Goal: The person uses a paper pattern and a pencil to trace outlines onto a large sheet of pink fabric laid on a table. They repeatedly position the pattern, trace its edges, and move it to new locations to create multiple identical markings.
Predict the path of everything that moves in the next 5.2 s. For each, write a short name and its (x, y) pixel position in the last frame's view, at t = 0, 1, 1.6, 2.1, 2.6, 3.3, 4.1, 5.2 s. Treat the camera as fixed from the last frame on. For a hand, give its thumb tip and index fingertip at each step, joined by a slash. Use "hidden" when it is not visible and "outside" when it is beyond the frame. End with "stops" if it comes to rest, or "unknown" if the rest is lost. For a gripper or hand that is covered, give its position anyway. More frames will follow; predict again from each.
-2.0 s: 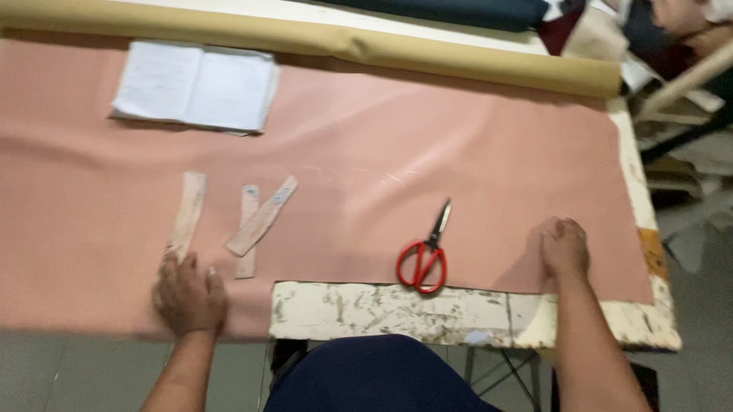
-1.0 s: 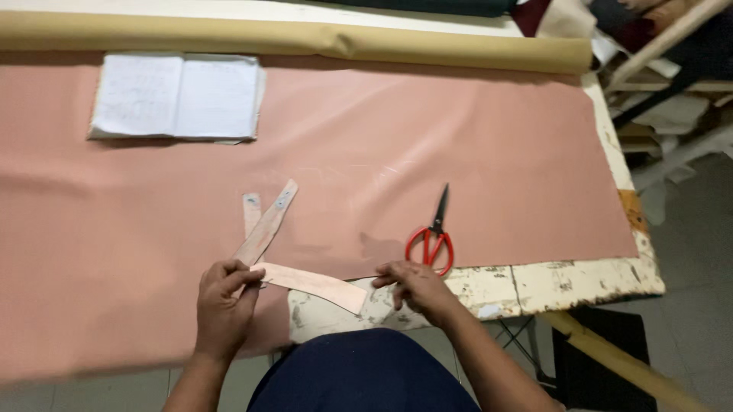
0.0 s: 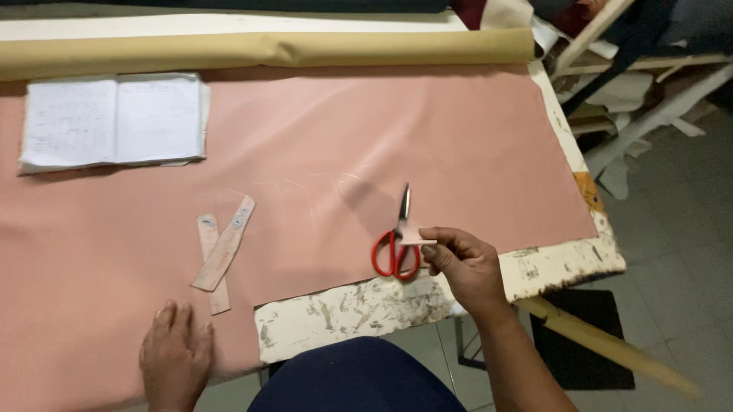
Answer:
notched paper pattern strip: (415, 238) (326, 214) (266, 265) (254, 271) (152, 245) (56, 189) stops
left hand: (209, 324)/(186, 301) (197, 351)/(181, 329) (143, 286)/(130, 255) (27, 239)/(28, 203) (35, 240)/(44, 215) (32, 240)/(41, 209) (29, 231)/(42, 203) (34, 233)/(40, 202)
right hand: (427, 250)/(423, 233) (331, 250)/(331, 253) (280, 277)/(283, 266) (257, 292)/(266, 286) (152, 222)/(162, 218) (77, 237)/(87, 201) (76, 232)/(77, 196) (80, 229)/(79, 199)

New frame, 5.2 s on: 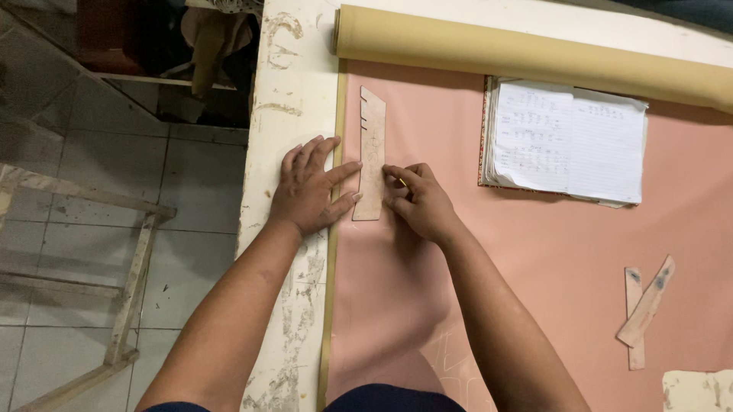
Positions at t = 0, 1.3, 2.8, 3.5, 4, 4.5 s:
thin marking pencil: (402, 182) (400, 183) (375, 128) (380, 108) (379, 97) (394, 104)
left hand: (360, 197)/(361, 165) (363, 198)/(371, 177) (404, 190)/(384, 163) (397, 186)/(385, 165) (395, 188)/(384, 167) (387, 196)/(387, 189)
right hand: (389, 200)/(386, 168) (388, 206)/(388, 171) (380, 126)/(381, 127) (378, 113)/(382, 111) (379, 95)/(383, 93) (393, 93)/(399, 91)

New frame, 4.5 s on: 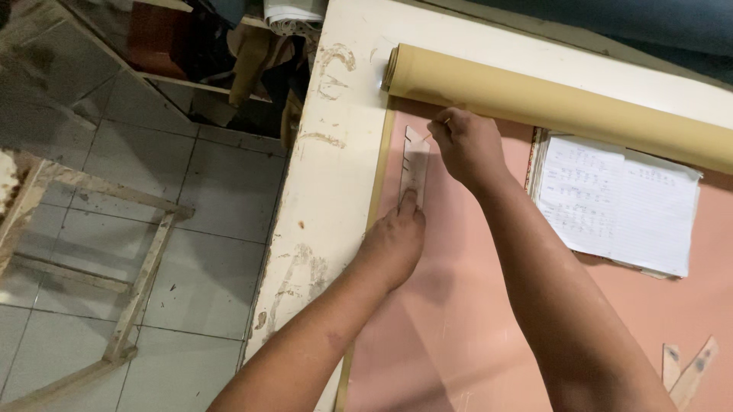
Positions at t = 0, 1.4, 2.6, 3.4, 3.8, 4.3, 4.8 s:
notched paper pattern strip: (413, 185) (408, 186) (439, 194) (427, 191) stops
thin marking pencil: (429, 135) (396, 258) (463, 229) (443, 236) stops
left hand: (411, 228)/(412, 219) (400, 238)/(406, 203) (408, 236)/(415, 198) (396, 223)/(412, 202) (404, 239)/(410, 200) stops
right hand: (430, 125)/(435, 123) (409, 261)/(410, 257) (441, 230)/(445, 225) (430, 246)/(436, 215) stops

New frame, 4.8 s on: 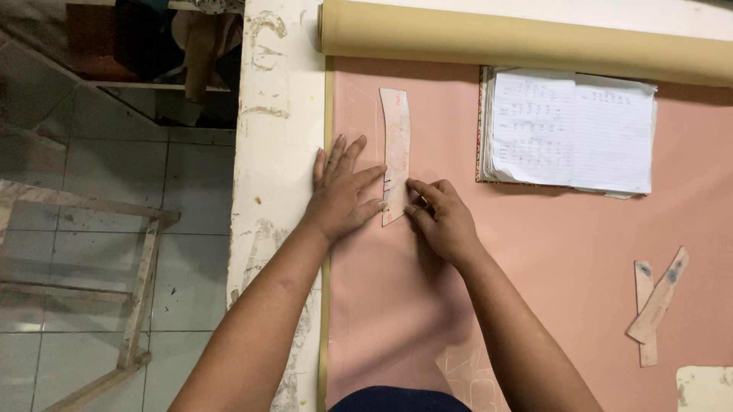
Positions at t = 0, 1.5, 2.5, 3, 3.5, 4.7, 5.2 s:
thin marking pencil: (420, 199) hidden (387, 91) (416, 96) (422, 210) (394, 211) (397, 184)
left hand: (384, 208)/(384, 169) (408, 210)/(406, 180) (412, 181)/(392, 153) (398, 195)/(402, 178) (393, 199)/(396, 179) (387, 172)/(396, 178) (388, 169)/(393, 179)
right hand: (409, 208)/(409, 183) (414, 145)/(415, 144) (380, 78)/(385, 79) (414, 88)/(420, 85) (427, 214)/(427, 210) (401, 210)/(402, 205) (404, 187)/(405, 182)

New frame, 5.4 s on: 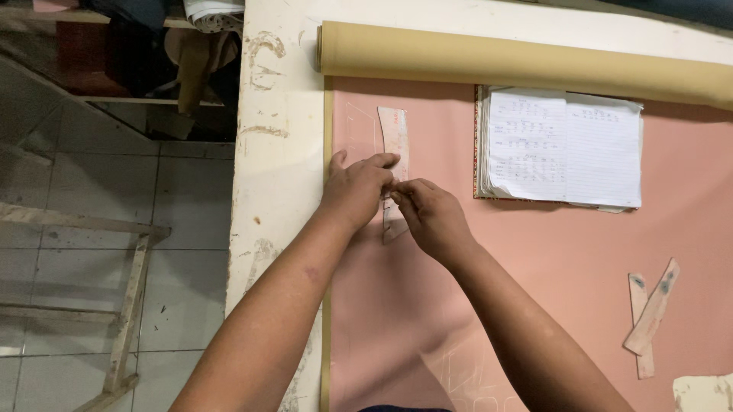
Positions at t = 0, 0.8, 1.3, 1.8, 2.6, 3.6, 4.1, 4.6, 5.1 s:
notched paper pattern strip: (396, 172) (416, 126) (420, 183) (417, 176) (418, 173) (417, 173) (416, 173) (415, 171) (417, 163)
thin marking pencil: (392, 195) hidden hidden hidden hidden hidden hidden hidden (412, 201)
left hand: (379, 184)/(389, 192) (380, 186)/(381, 141) (395, 203)/(405, 174) (397, 196)/(412, 171) (406, 220)/(405, 170) (404, 223)/(404, 175) (403, 221)/(404, 175) (421, 229)/(420, 198) (439, 241)/(440, 219)
right hand: (396, 195)/(397, 189) (438, 154)/(433, 151) (431, 181)/(442, 167) (428, 221)/(427, 181) (433, 217)/(429, 183) (427, 226)/(430, 186) (427, 224)/(430, 184) (446, 168)/(441, 164) (407, 190)/(412, 190)

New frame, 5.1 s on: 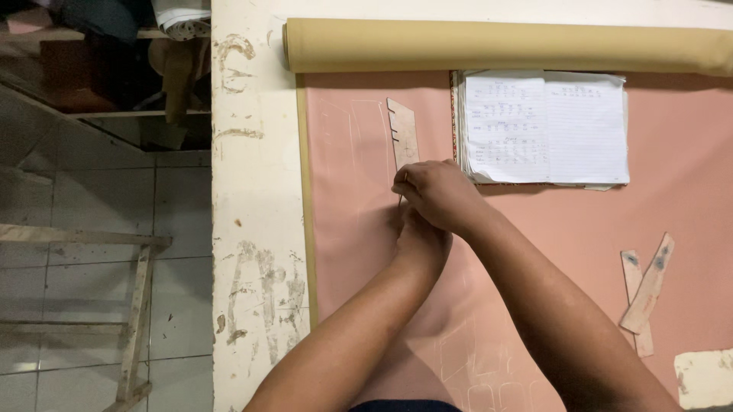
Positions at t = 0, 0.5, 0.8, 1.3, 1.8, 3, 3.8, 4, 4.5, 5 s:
thin marking pencil: (401, 195) (404, 130) (405, 120) (398, 107) (399, 93) (403, 97) (435, 213) (432, 230) (405, 235) hidden
left hand: (434, 232)/(434, 210) (434, 203)/(411, 175) (429, 210)/(419, 189) (422, 220)/(418, 209) (424, 215)/(420, 208) (425, 211)/(422, 205) (414, 218)/(411, 192) (413, 217)/(409, 190) (399, 197)/(406, 192) (388, 196)/(405, 183)
right hand: (395, 183)/(401, 183) (402, 129)/(405, 128) (399, 121)/(402, 120) (393, 101)/(397, 100) (396, 87)/(398, 87) (397, 88)/(404, 89) (439, 216)/(441, 211) (439, 235)/(440, 230) (412, 238)/(413, 232) (465, 217)/(469, 207)

